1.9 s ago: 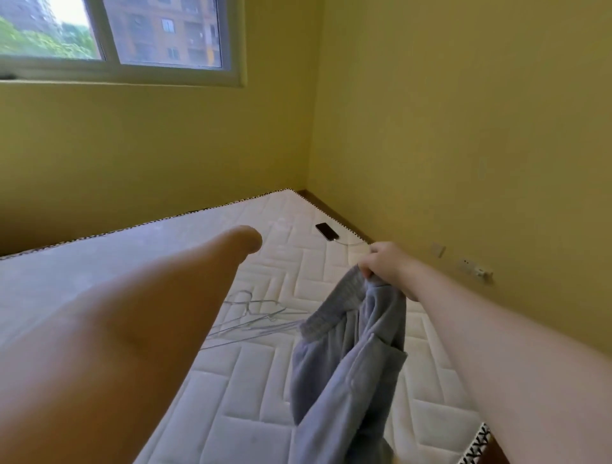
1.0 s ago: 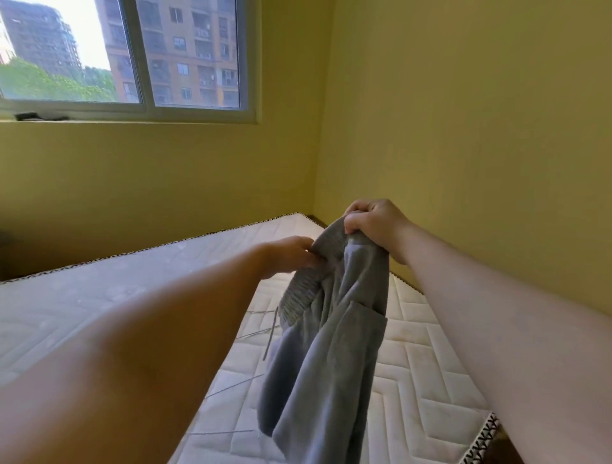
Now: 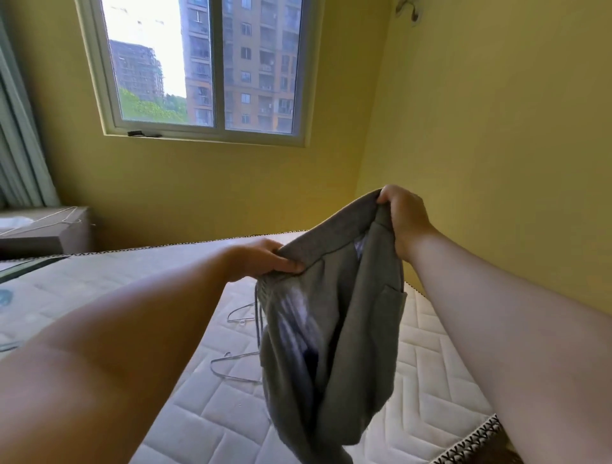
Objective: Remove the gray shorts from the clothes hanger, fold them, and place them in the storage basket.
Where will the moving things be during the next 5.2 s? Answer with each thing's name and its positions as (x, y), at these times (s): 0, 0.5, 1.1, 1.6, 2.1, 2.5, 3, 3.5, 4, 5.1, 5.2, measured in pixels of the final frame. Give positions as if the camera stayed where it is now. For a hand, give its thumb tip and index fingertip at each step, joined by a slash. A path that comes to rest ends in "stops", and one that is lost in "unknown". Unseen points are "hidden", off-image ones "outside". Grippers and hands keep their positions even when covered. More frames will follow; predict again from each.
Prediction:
gray shorts: (330, 330) (290, 351) (222, 343) (226, 342) (236, 297) (242, 351) (252, 322) (218, 318) (212, 289) (290, 284) (287, 304)
left hand: (302, 271)/(300, 269) (226, 305)/(207, 303) (165, 282)/(160, 273) (155, 242)/(147, 233) (163, 204)/(174, 209) (223, 241)/(219, 237) (271, 265)/(291, 212) (247, 206)/(254, 173) (227, 217)/(236, 198) (271, 269)/(274, 258) (270, 295)/(272, 284)
right hand: (377, 198)/(377, 202) (359, 194)/(352, 201) (336, 242)/(322, 238) (350, 249)/(344, 252) (346, 226)/(344, 239) (299, 264)/(298, 271) (281, 228)/(270, 231) (251, 253)/(274, 246) (250, 273)/(267, 240) (308, 276)/(310, 271) (306, 306)/(307, 297)

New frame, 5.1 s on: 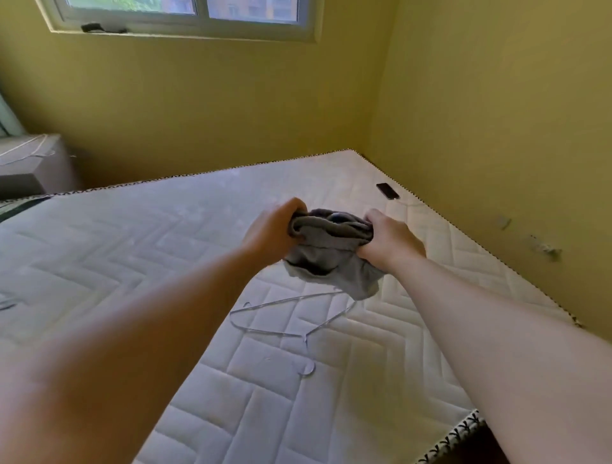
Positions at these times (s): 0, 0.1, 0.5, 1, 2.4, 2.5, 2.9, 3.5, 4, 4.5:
gray shorts: (332, 251) (326, 275) (321, 386) (323, 381) (371, 368) (406, 368) (554, 394) (602, 462) outside outside
left hand: (302, 230)/(305, 213) (302, 263)/(303, 247) (295, 403)/(299, 386) (309, 341)/(303, 328) (358, 347)/(342, 344) (394, 346)/(377, 333) (543, 371)/(524, 353) (591, 430)/(582, 417) (525, 449)/(517, 438) (522, 463)/(531, 451)
right hand: (357, 239)/(361, 231) (353, 277)/(352, 263) (340, 425)/(346, 411) (346, 343)/(344, 334) (397, 373)/(407, 370) (431, 367)/(443, 370) (595, 389)/(598, 401) outside outside outside

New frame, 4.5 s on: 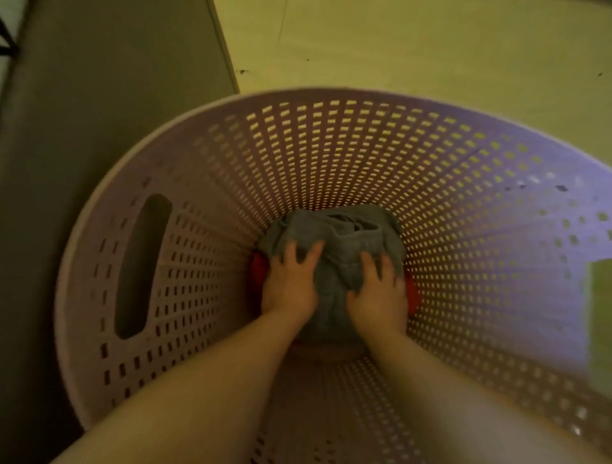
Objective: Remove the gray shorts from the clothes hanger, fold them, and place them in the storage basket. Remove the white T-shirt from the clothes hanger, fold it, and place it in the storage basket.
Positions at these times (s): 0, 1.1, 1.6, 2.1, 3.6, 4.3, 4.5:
gray shorts: (333, 268) (331, 334) (331, 334) (331, 334) hidden hidden hidden
right hand: (350, 282)/(365, 244) (436, 333)/(466, 243) unknown

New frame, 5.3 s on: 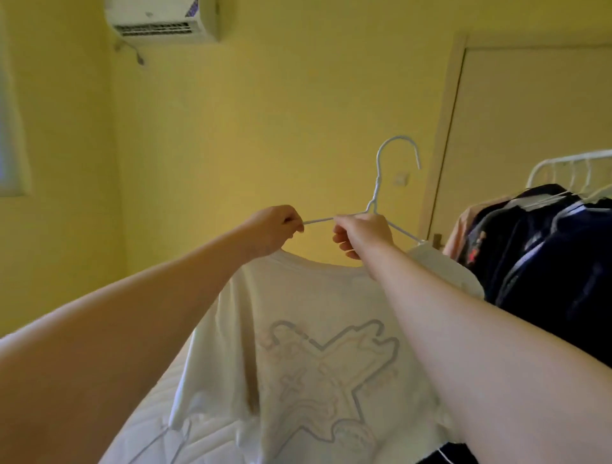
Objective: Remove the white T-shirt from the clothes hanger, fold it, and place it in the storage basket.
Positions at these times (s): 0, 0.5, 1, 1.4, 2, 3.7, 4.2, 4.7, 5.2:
white printed T-shirt: (325, 364) (175, 366) (121, 400) (110, 392) (156, 376) outside outside (194, 402) (166, 406)
white wire hanger: (371, 222) (206, 218) (94, 253) (49, 247) (42, 222) hidden outside stops
left hand: (294, 220)/(303, 230) (132, 222)/(128, 233) (97, 222)/(94, 242) (43, 212)/(48, 226) outside unknown
right hand: (337, 221)/(334, 231) (238, 227)/(246, 224) (159, 250)/(171, 254) (186, 230)/(179, 236) (244, 239)/(240, 241) (188, 372)/(190, 376) (175, 356)/(170, 363) (176, 302)/(177, 305) (179, 261)/(185, 270)

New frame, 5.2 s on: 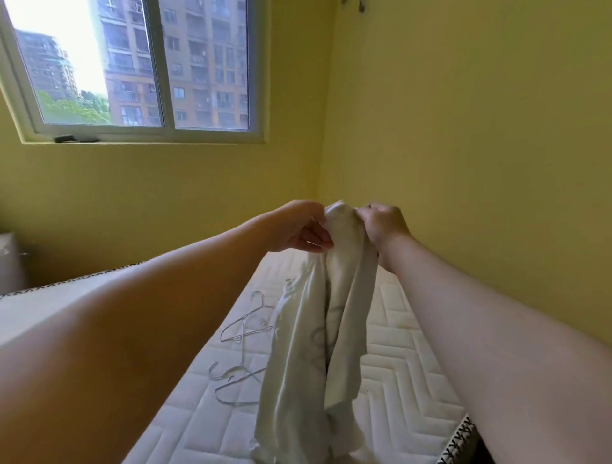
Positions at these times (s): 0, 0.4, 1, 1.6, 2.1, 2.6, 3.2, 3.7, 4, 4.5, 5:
white printed T-shirt: (318, 340) (298, 366) (272, 334) (289, 368) (304, 384) (270, 378) (279, 368) (294, 366) (280, 375) (276, 365) (271, 363)
left hand: (323, 222)/(328, 226) (314, 209)/(318, 183) (259, 143)/(281, 108) (145, 166)/(155, 168) (166, 191)/(164, 192) (144, 205)/(141, 213) (251, 202)/(253, 205) (298, 183)/(280, 210) (280, 187)/(285, 188) (261, 182)/(257, 193) (285, 174)/(271, 190)
right hand: (355, 209)/(359, 219) (326, 233)/(312, 193) (307, 275)/(302, 272) (394, 234)/(382, 233) (408, 211)/(403, 210) (361, 201)/(394, 200) (301, 210)/(301, 236) (273, 210)/(273, 217) (277, 197)/(270, 205) (300, 186)/(300, 202) (297, 220)/(278, 193)

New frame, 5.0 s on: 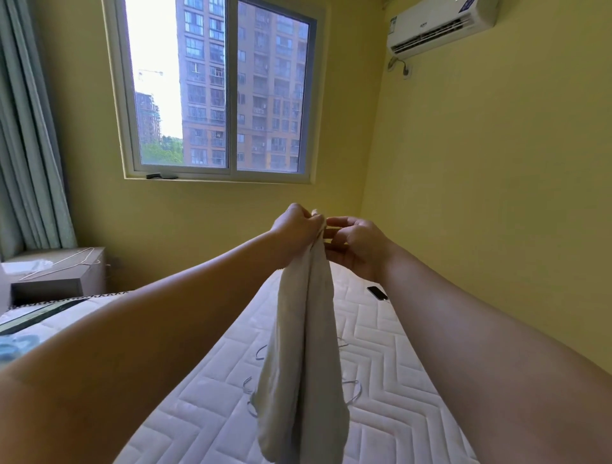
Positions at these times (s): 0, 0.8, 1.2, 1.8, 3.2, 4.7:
white printed T-shirt: (304, 349) (306, 337) (316, 335) (316, 324) (298, 338) (314, 405)
left hand: (325, 211)/(314, 222) (297, 232)/(303, 228) (308, 238)/(316, 230) (279, 235)/(278, 248) (258, 249)/(239, 273) (280, 358)/(276, 358)
right hand: (331, 243)/(319, 224) (313, 224)/(323, 217) (315, 207)/(318, 205) (348, 193)/(352, 189) (390, 192)/(391, 202) (325, 371)/(327, 361)

